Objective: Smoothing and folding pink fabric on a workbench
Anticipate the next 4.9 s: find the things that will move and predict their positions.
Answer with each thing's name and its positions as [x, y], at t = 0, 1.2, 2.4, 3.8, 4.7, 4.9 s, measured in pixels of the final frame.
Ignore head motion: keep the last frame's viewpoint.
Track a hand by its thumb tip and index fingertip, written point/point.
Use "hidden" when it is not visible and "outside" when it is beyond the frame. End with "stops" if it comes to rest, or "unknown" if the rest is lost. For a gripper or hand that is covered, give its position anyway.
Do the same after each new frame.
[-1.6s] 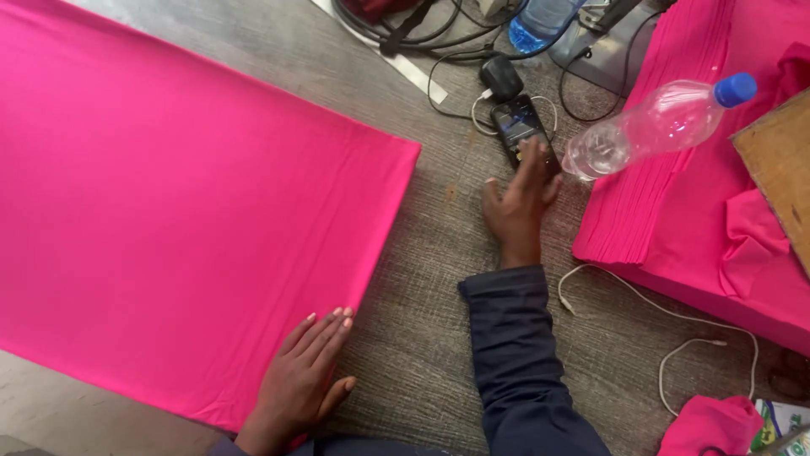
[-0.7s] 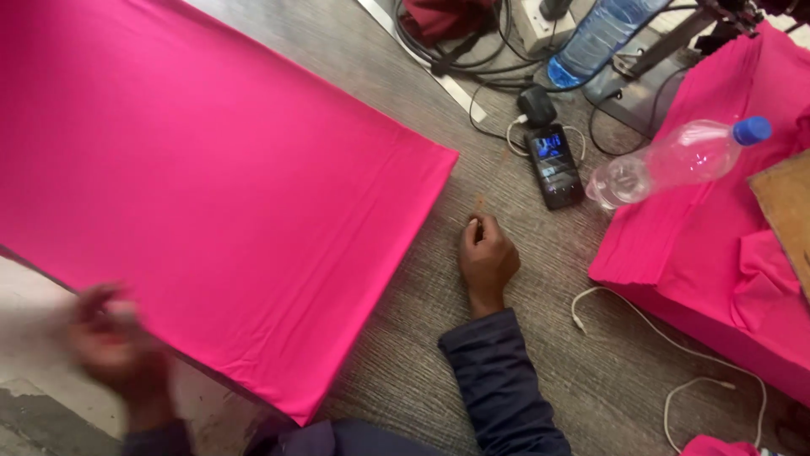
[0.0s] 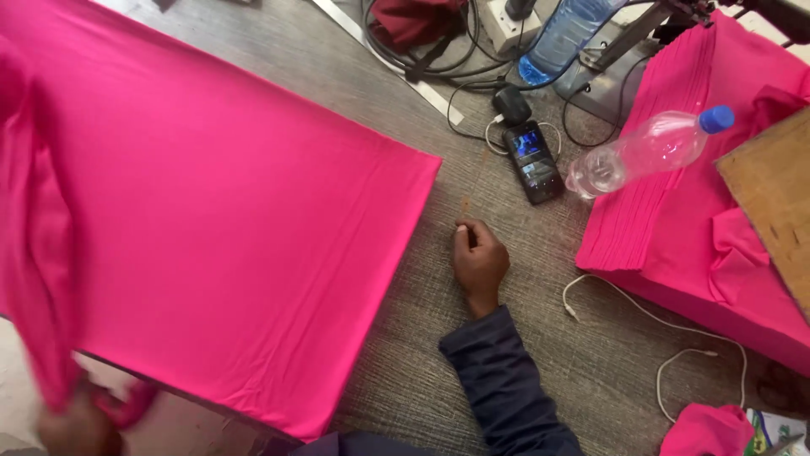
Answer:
long pink fabric: [190, 215] [235, 218] [271, 234] [321, 203] [292, 236] [267, 238]
left hand: [88, 370]/[99, 383] [345, 399]/[359, 381] [206, 443]/outside [330, 450]/outside [322, 447]/outside [317, 441]/outside
right hand: [463, 229]/[456, 226] outside [487, 258]/[470, 251] [521, 173]/[524, 175] [298, 278]/[296, 220] [323, 204]/[331, 161]

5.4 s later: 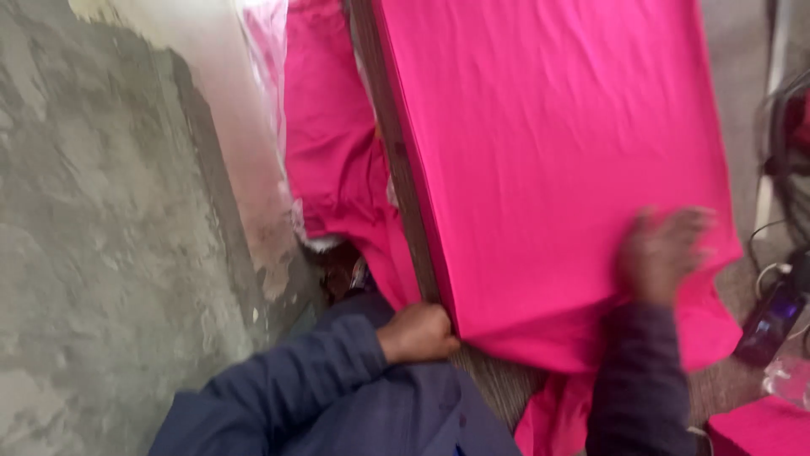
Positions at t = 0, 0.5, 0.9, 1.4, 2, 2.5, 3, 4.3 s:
long pink fabric: [557, 177] [538, 173] [525, 115] [519, 60] outside [487, 31] [509, 77] [546, 155]
left hand: [453, 342]/[437, 338] [382, 203]/[376, 217] [365, 24]/[383, 65] [366, 31]/[378, 65] [372, 27]/[382, 51] [371, 29]/[389, 56] [371, 35]/[386, 64] [383, 114]/[361, 95]
right hand: [640, 214]/[686, 214] [464, 204]/[504, 158] [437, 193]/[469, 126] [426, 56]/outside outside outside [607, 173]/[653, 142] [501, 364]/[496, 335]

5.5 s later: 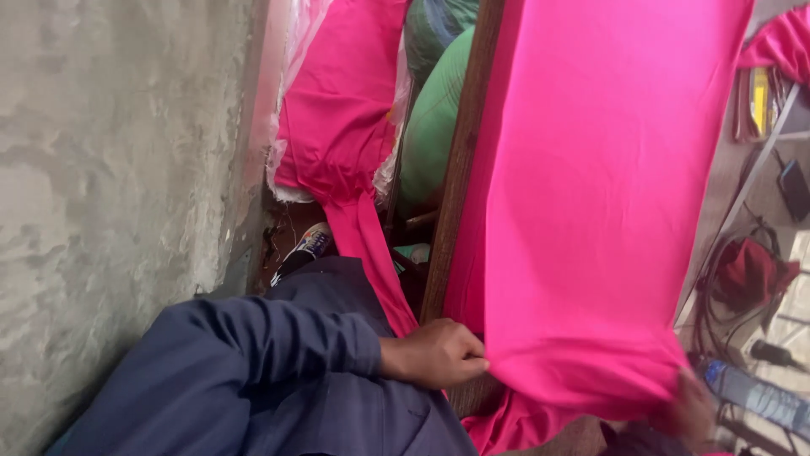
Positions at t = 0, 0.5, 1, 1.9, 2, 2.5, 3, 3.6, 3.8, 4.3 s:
long pink fabric: [601, 190] [607, 170] [600, 158] [599, 191] [599, 185] [601, 187] [601, 197] [603, 198] [602, 199] [591, 196]
left hand: [482, 363]/[459, 365] [461, 350]/[438, 358] [459, 350]/[437, 357] [450, 352]/[443, 357] [443, 340]/[460, 348] [468, 301]/[453, 309] [477, 283]/[476, 281] [485, 284]/[471, 293] [474, 282]/[463, 293] [452, 270]/[446, 263]

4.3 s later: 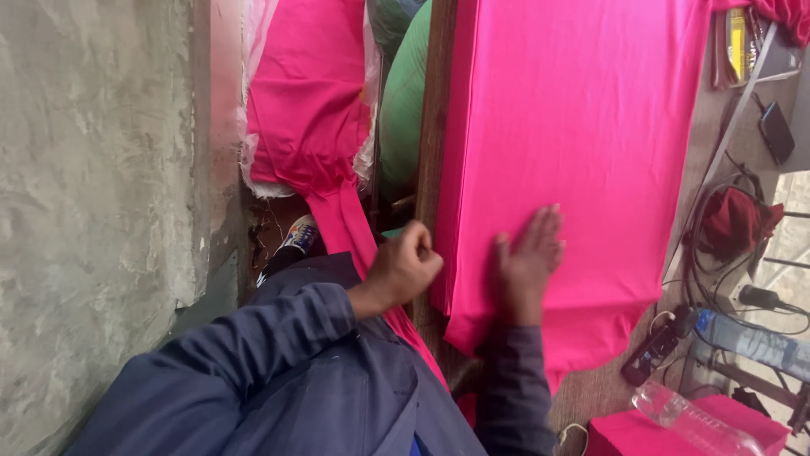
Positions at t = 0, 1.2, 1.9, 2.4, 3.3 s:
long pink fabric: [570, 165] [577, 135] [612, 48] [626, 21] [562, 71]
left hand: [432, 255]/[425, 248] [451, 39]/[441, 62] [467, 84]/[453, 72] [469, 21]/[459, 50] [449, 53]/[452, 67]
right hand: [500, 236]/[544, 210] [458, 186]/[507, 124] [433, 50]/outside outside [634, 36]/[673, 12]

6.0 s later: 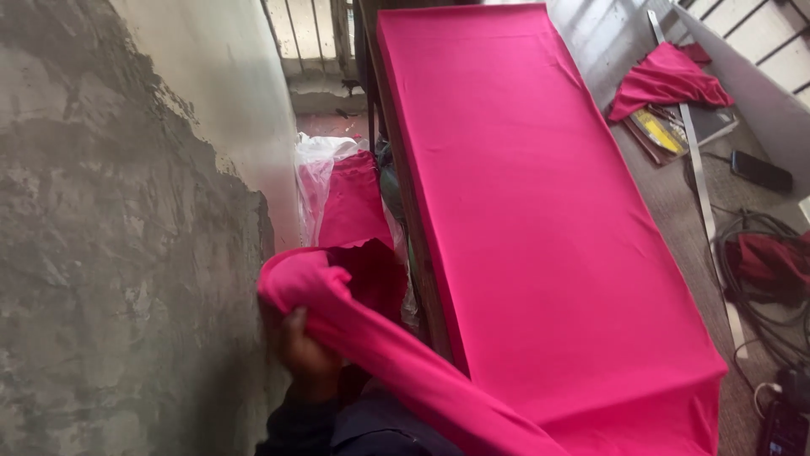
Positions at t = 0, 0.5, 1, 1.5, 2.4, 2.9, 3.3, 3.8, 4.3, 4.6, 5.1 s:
long pink fabric: [519, 266] [472, 191] [518, 209] [566, 278] [584, 297] [554, 298] [574, 304] [577, 290] [566, 273] [551, 254] [547, 248]
left hand: [304, 313]/[305, 297] [495, 73]/[486, 21] [529, 426]/[549, 408] [516, 451]/[541, 437] [465, 439]/[452, 397] outside/[448, 447] [496, 426]/[482, 385] [497, 435]/[499, 421] [495, 443]/[497, 429] [489, 443]/[490, 431] [491, 447]/[491, 432]

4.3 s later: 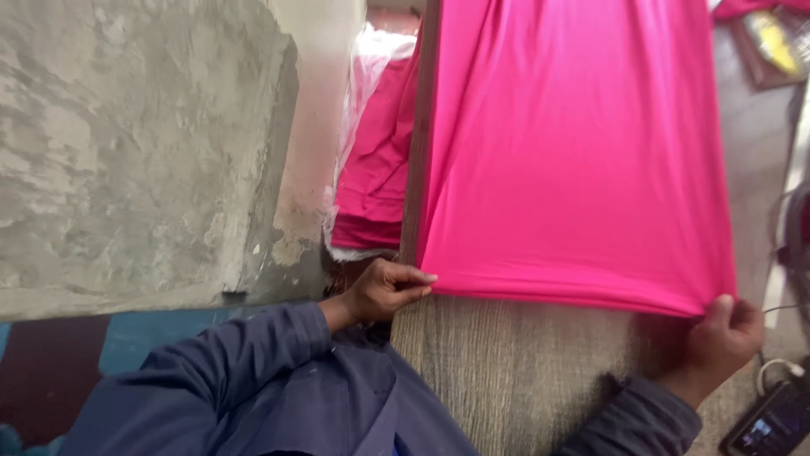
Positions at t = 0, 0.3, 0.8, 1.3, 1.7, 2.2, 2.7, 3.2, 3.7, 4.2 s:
long pink fabric: [576, 152] [565, 124] [561, 111] [564, 107] [575, 114] [584, 154] [583, 149] [581, 184] [584, 181] [594, 188]
left hand: [428, 293]/[435, 280] [423, 293]/[429, 282] [426, 299]/[430, 286] [430, 300]/[435, 288] [428, 304]/[434, 294] [435, 295]/[444, 283] [440, 291]/[434, 286] [442, 291]/[453, 282] [443, 279]/[455, 256] [455, 296]/[472, 287]
right hand: [728, 301]/[726, 304] [720, 299]/[714, 302] [723, 303]/[721, 305] [728, 301]/[727, 301] [728, 300]/[727, 302] [733, 296]/[733, 297] [730, 296]/[730, 297] [732, 295]/[735, 295] [729, 301]/[747, 294] [731, 304]/[751, 295]

